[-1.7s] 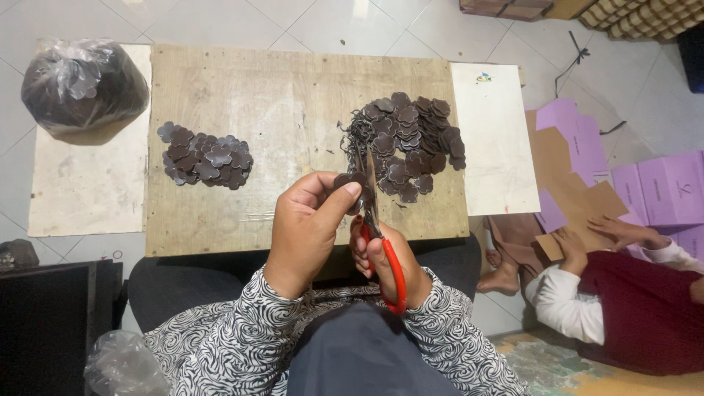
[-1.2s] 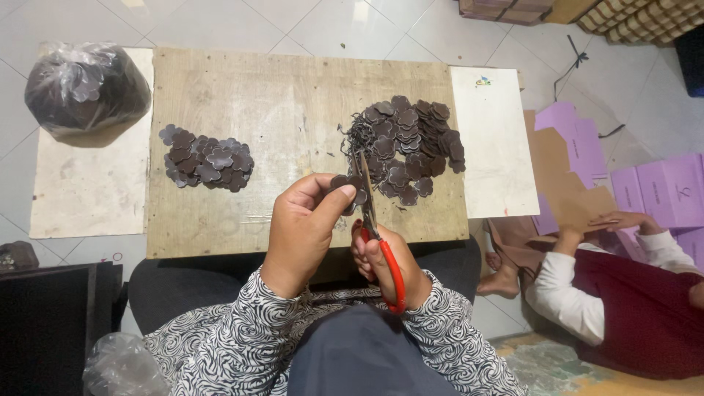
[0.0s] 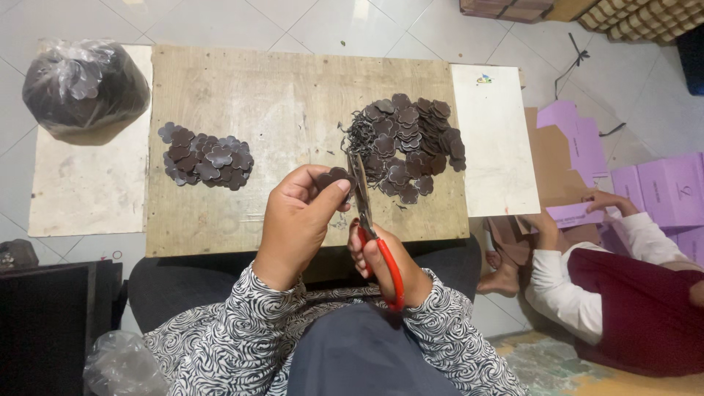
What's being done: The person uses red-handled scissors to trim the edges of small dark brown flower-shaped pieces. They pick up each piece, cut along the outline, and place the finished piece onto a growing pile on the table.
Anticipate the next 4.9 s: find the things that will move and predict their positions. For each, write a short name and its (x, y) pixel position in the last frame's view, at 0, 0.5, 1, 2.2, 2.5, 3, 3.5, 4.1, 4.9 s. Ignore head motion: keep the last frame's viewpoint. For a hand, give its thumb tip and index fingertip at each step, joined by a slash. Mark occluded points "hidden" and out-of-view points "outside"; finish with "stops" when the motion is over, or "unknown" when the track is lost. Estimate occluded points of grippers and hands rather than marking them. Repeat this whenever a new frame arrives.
dark brown flower-shaped piece: (336, 183) (340, 187) (340, 183) (338, 186) (335, 183) (338, 189) (336, 189) (341, 191) (346, 199)
left hand: (343, 185)/(344, 182) (348, 188)/(346, 190) (346, 191)/(344, 173) (344, 194)/(326, 173) (341, 191)/(324, 171) (343, 200)/(325, 176) (341, 199)/(320, 176) (343, 201)/(325, 181) (348, 204)/(345, 201)
right hand: (370, 243)/(358, 252) (372, 244)/(358, 254) (368, 245)/(354, 252) (366, 249)/(360, 258) (366, 250)/(360, 257) (366, 260)/(355, 258) (368, 256)/(360, 260) (365, 262)/(355, 256) (375, 264)/(348, 261)

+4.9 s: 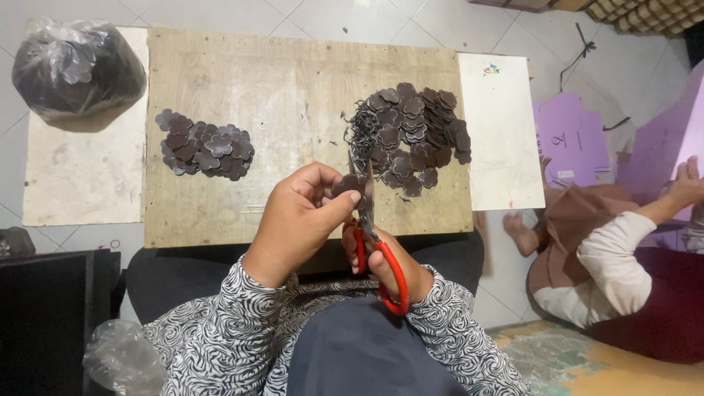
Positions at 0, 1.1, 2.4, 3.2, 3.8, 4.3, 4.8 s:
dark brown flower-shaped piece: (350, 190) (350, 197) (353, 202) (359, 201) (360, 199) (354, 198) (350, 199)
left hand: (352, 196)/(349, 192) (351, 200)/(352, 197) (356, 203)/(354, 209) (355, 197)/(353, 195) (359, 196)/(356, 194) (352, 190)/(352, 190) (348, 190)/(349, 188)
right hand: (379, 257)/(351, 254) (380, 267)/(340, 247) (376, 259)/(352, 252) (377, 255)/(352, 255) (371, 250)/(353, 248) (369, 249)/(352, 249) (366, 246)/(353, 251)

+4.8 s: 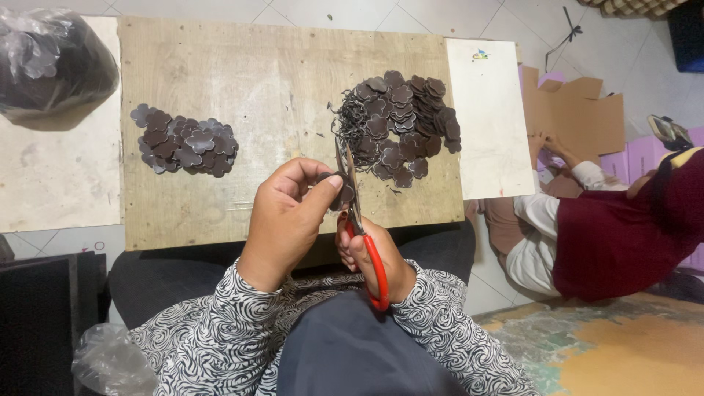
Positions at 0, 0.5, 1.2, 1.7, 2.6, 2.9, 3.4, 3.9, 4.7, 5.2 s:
dark brown flower-shaped piece: (338, 190) (328, 188) (318, 177) (321, 180) (318, 175) (315, 175) (315, 173) (321, 178) stops
left hand: (335, 181)/(337, 179) (327, 178)/(329, 177) (329, 180)/(328, 169) (332, 185)/(328, 176) (328, 181)/(320, 162) (323, 181)/(315, 157) (322, 180)/(308, 150) (326, 185)/(313, 153) (328, 193)/(313, 160) (324, 188)/(309, 157)

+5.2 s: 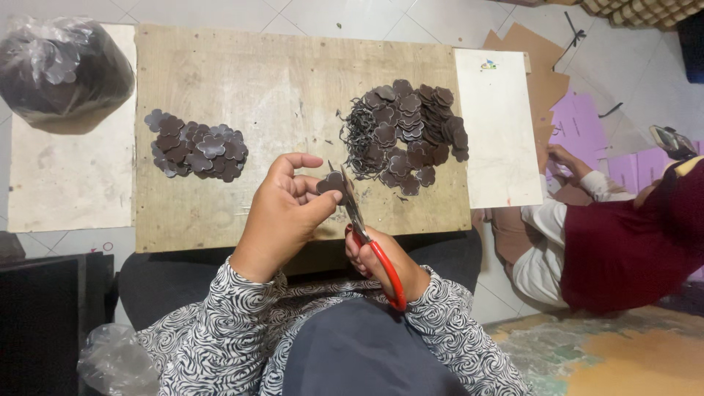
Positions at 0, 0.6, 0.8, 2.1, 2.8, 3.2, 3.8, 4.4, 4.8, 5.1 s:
dark brown flower-shaped piece: (332, 187) (334, 191) (334, 192) (337, 193) (346, 195) (346, 196) (346, 196) (348, 201) stops
left hand: (335, 195)/(320, 165) (336, 197)/(323, 169) (334, 201)/(321, 174) (338, 198)/(332, 194) (345, 200)/(346, 199) (346, 201)/(347, 200) (340, 195)/(342, 192) (347, 200)/(348, 204) stops
right hand: (361, 248)/(356, 258) (355, 254)/(348, 258) (356, 255)/(346, 257) (360, 253)/(347, 259) (374, 257)/(338, 249) (372, 253)/(348, 255) (376, 259)/(340, 256) (375, 256)/(339, 234) (372, 247)/(347, 245) (365, 242)/(352, 250)

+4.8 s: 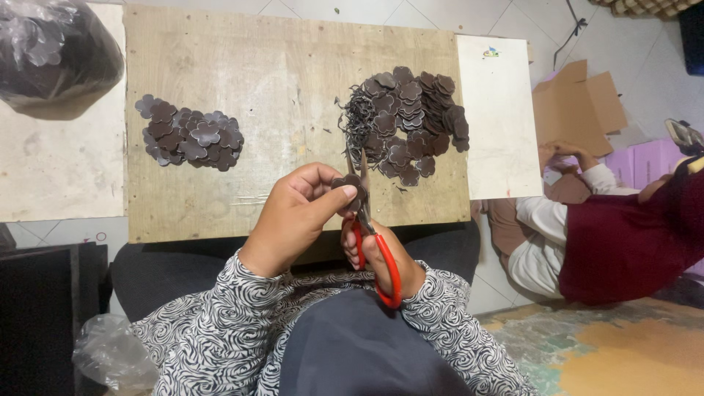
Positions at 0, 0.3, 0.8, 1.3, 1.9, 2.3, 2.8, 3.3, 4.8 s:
dark brown flower-shaped piece: (349, 190) (351, 188) (348, 185) (342, 185) (333, 184) (329, 181) (326, 181) (330, 182) (324, 172)
left hand: (348, 191)/(348, 192) (351, 189)/(347, 192) (346, 186)/(349, 182) (338, 180)/(343, 181) (332, 176)/(335, 180) (331, 174)/(332, 177) (334, 183)/(332, 180) (339, 183)/(337, 182) (330, 178)/(328, 168)
right hand: (371, 237)/(345, 236) (364, 232)/(350, 240) (365, 231)/(356, 244) (365, 232)/(358, 247) (357, 231)/(355, 247) stops

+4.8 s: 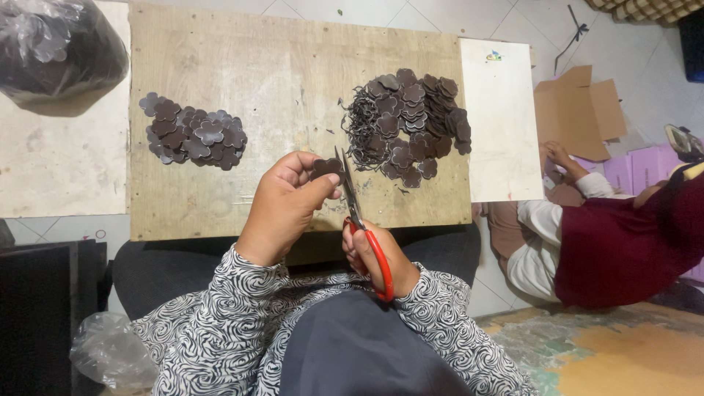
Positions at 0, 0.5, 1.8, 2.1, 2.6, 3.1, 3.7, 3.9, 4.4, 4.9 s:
dark brown flower-shaped piece: (327, 173) (331, 178) (326, 182) (326, 180) (330, 179) (331, 184) (335, 185) (338, 192) (342, 189) (351, 194)
left hand: (333, 178)/(330, 169) (337, 183)/(333, 174) (332, 193)/(324, 165) (331, 188)/(321, 163) (329, 186)/(318, 160) (335, 194)/(324, 166) (339, 193)/(336, 187) (341, 200)/(340, 197) (339, 189)/(338, 183) (349, 194)/(349, 194)
right hand: (358, 232)/(352, 250) (358, 233)/(352, 249) (355, 244)/(349, 253) (359, 240)/(356, 253) (359, 241)/(356, 254) (353, 246)/(345, 251) (356, 244)/(345, 250) (361, 250)/(344, 254) (367, 244)/(347, 251) (371, 240)/(342, 235)

